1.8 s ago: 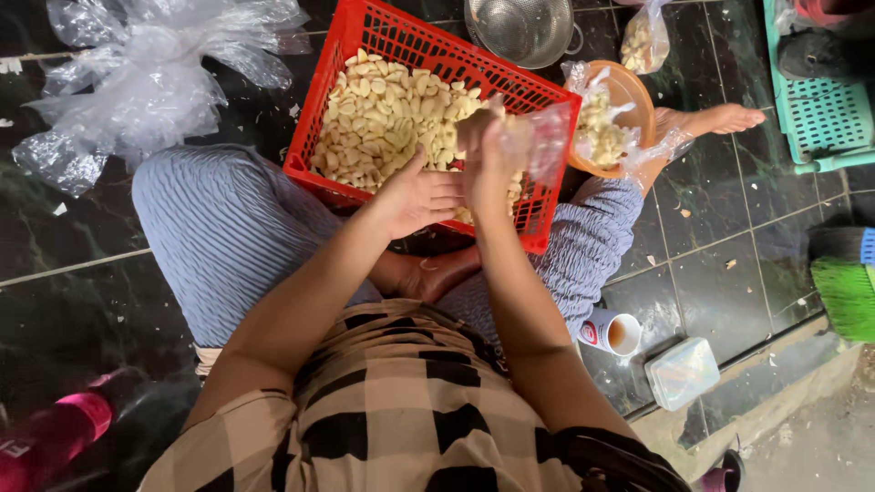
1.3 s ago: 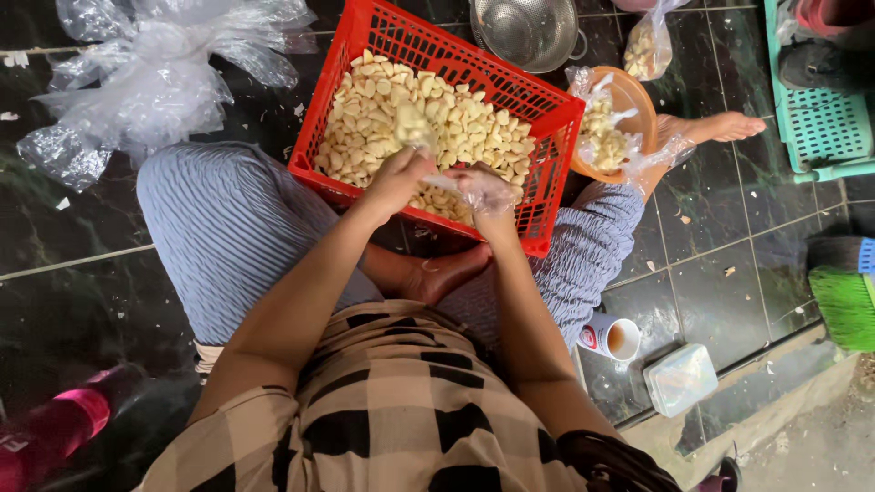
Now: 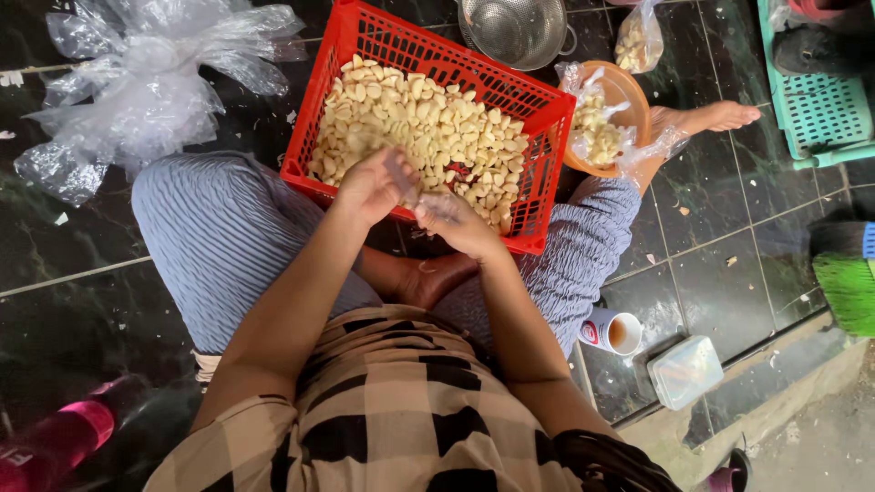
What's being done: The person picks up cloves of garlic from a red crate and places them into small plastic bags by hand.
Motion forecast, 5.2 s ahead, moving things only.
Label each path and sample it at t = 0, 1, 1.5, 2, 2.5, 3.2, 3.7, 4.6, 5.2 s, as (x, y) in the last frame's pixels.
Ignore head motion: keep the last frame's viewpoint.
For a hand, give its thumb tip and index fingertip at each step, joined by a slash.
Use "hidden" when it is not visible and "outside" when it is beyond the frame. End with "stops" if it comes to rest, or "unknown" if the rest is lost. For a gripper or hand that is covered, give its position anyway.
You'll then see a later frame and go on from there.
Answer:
small clear plastic garlic bag: (380, 153) (440, 190) (443, 204) (436, 206) (435, 207) (444, 184) (439, 194) (436, 195) (427, 198)
left hand: (389, 144)/(405, 147) (424, 198)/(424, 183) (426, 202)/(443, 188) (428, 198)/(442, 196) (425, 193)/(430, 185) (427, 181)/(430, 166) (439, 183)/(438, 173) (429, 176)/(430, 175) (421, 162)/(418, 159)
right hand: (415, 210)/(417, 217) (432, 188)/(433, 189) (446, 172)/(445, 176) (433, 179)/(437, 169) (424, 202)/(429, 179) (440, 177)/(462, 156) (443, 178)/(454, 169) (448, 174)/(439, 147) (435, 177)/(427, 177)

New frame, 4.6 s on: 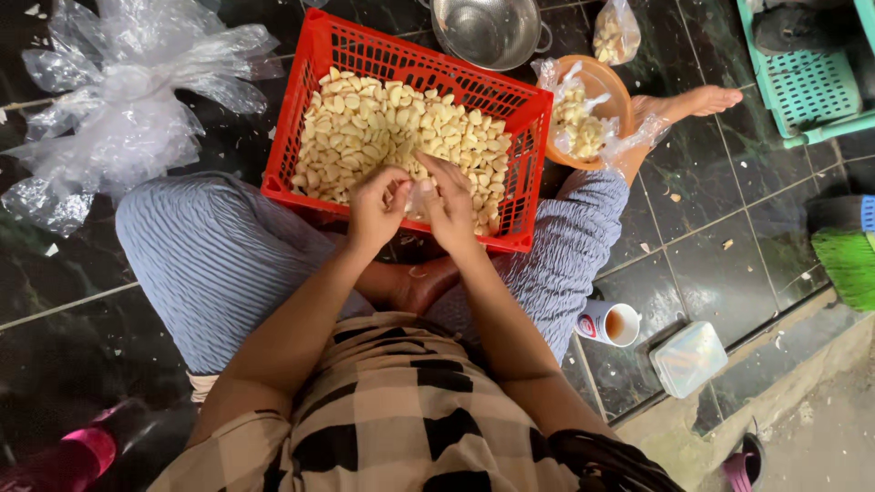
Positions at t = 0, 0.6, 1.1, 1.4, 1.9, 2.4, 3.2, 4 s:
small clear plastic garlic bag: (417, 201) (412, 205) (567, 110) (571, 105) hidden hidden hidden hidden
bundle of clear plastic bags: (130, 93) (130, 93) (130, 93) (140, 99) (218, 120) (87, 30) stops
small clear plastic garlic bag: hidden hidden hidden hidden (324, 209) (345, 213) (418, 136) (406, 132)
left hand: (409, 183)/(410, 181) (402, 170)/(398, 167) (153, 77)/(93, 67) (119, 112)/(125, 107) (336, 204)/(340, 199) (238, 110)/(219, 91) (407, 191)/(409, 174) (389, 170)/(386, 159)
right hand: (427, 179)/(416, 153) (419, 182)/(411, 184) (590, 126)/(579, 113) (587, 138)/(580, 124) (320, 165)/(315, 176) (384, 215)/(377, 206) (404, 196)/(417, 168) (425, 176)/(430, 177)

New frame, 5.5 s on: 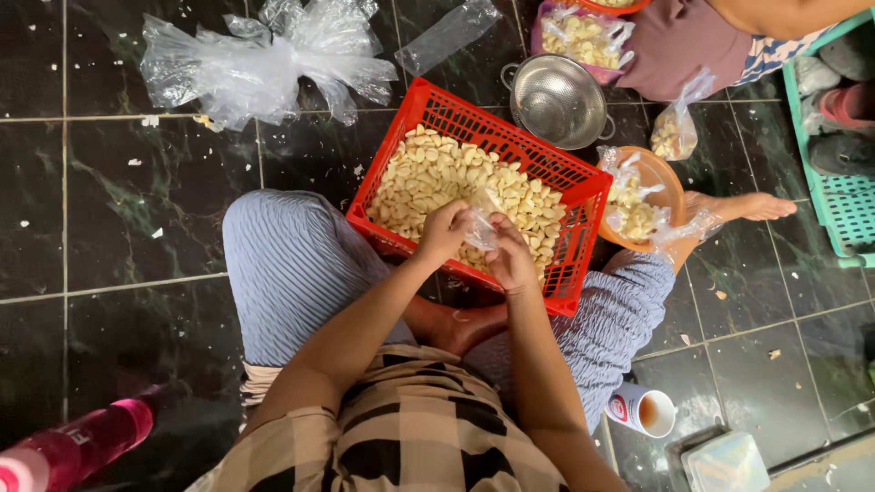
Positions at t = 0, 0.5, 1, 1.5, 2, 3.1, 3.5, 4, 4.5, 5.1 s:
small clear plastic garlic bag: (479, 221) (473, 225) (481, 231) (420, 155) (450, 200) (474, 234) stops
left hand: (469, 220)/(471, 215) (464, 215)/(461, 203) (471, 245)/(477, 237) (403, 172)/(407, 173) (433, 203)/(440, 196) (464, 239)/(475, 218) stops
right hand: (489, 236)/(488, 218) (485, 235)/(485, 229) (490, 245)/(491, 234) (463, 188)/(466, 166) (473, 240)/(472, 225) (475, 238)/(479, 217) (476, 233)/(476, 216) (469, 231)/(471, 217) (481, 218)/(474, 215) (472, 214)/(468, 219)

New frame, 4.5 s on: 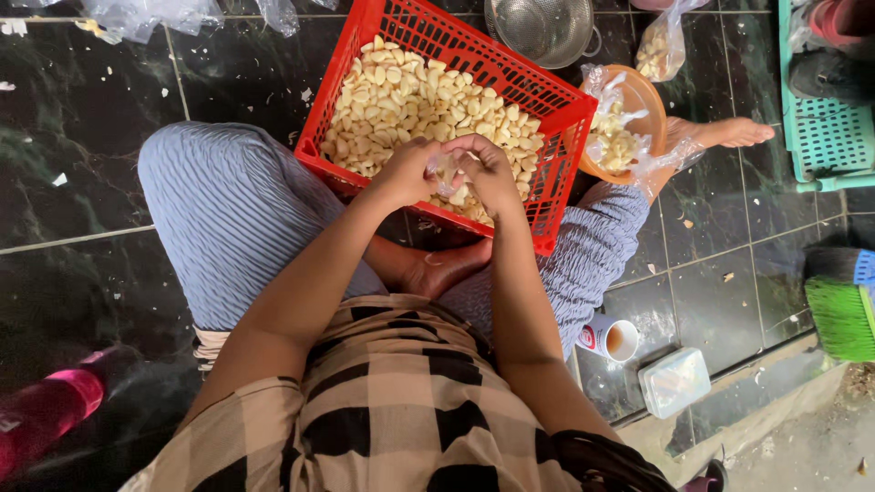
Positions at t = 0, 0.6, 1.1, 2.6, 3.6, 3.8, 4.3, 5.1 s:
small clear plastic garlic bag: (444, 172) (441, 170) (443, 167) (434, 156) (447, 153) (456, 141) (471, 149) (489, 176)
left hand: (435, 177)/(443, 155) (436, 178)/(444, 155) (431, 171)/(447, 143) (421, 158)/(439, 128) (428, 161)/(448, 123) (457, 178)/(446, 107) (450, 165)/(452, 147) (474, 204)/(475, 195)
right hand: (456, 149)/(448, 145) (445, 145)/(441, 151) (488, 136)/(478, 131) (440, 147)/(444, 125) (432, 178)/(443, 128) (466, 151)/(460, 134) (529, 125)/(537, 125) (577, 125)/(558, 119)

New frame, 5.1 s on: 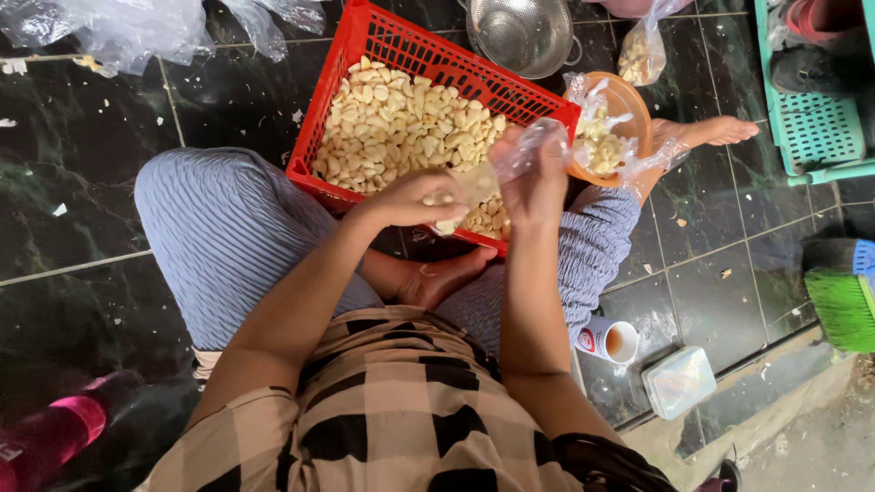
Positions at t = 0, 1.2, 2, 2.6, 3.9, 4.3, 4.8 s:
small clear plastic garlic bag: (476, 184) (439, 207) (458, 156) (456, 190) (416, 146) (473, 202) (468, 209)
left hand: (462, 212)/(464, 204) (442, 160)/(459, 181) (441, 175)/(436, 178) (437, 195)/(440, 189) (407, 146)/(413, 152) (446, 212)/(461, 198) (450, 206)/(466, 208)
right hand: (557, 131)/(539, 126) (425, 192)/(429, 183) (478, 195)/(467, 184) (458, 163)/(455, 156) (441, 202)/(437, 212) (480, 201)/(476, 202) (473, 200)/(475, 195)

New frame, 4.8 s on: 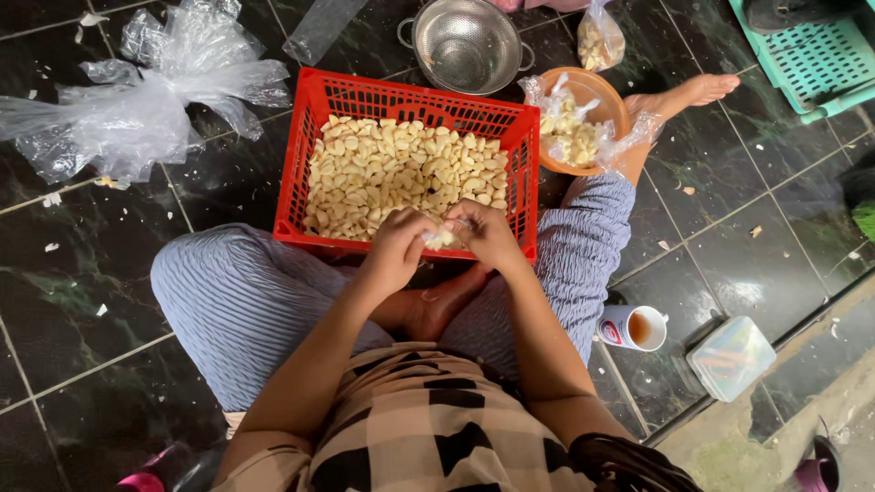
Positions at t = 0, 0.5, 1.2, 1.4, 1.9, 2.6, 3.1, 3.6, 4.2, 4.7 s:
bundle of clear plastic bags: (150, 101) (150, 101) (150, 101) (150, 101) (150, 101) (150, 101) (150, 101) (150, 101) (135, 88) (140, 101)
small clear plastic garlic bag: (439, 235) (429, 235) (427, 234) (424, 230) (431, 230) (429, 232) (408, 231) (593, 113) (571, 118) (571, 118)
left hand: (421, 236)/(435, 235) (414, 234)/(426, 235) (418, 229)/(429, 223) (416, 225)/(418, 217) (412, 220)/(411, 212) (424, 228)/(427, 224) (403, 217)/(400, 211) (181, 148)/(118, 89) (198, 155)/(193, 121) (200, 157)/(173, 134)
right hand: (443, 225)/(444, 220) (430, 221)/(426, 201) (427, 230)/(424, 218) (423, 234)/(422, 212) (428, 228)/(438, 209) (428, 218)/(425, 211) (409, 228)/(409, 219) (587, 118)/(608, 100) (504, 190)/(513, 175) (507, 189)/(509, 180)

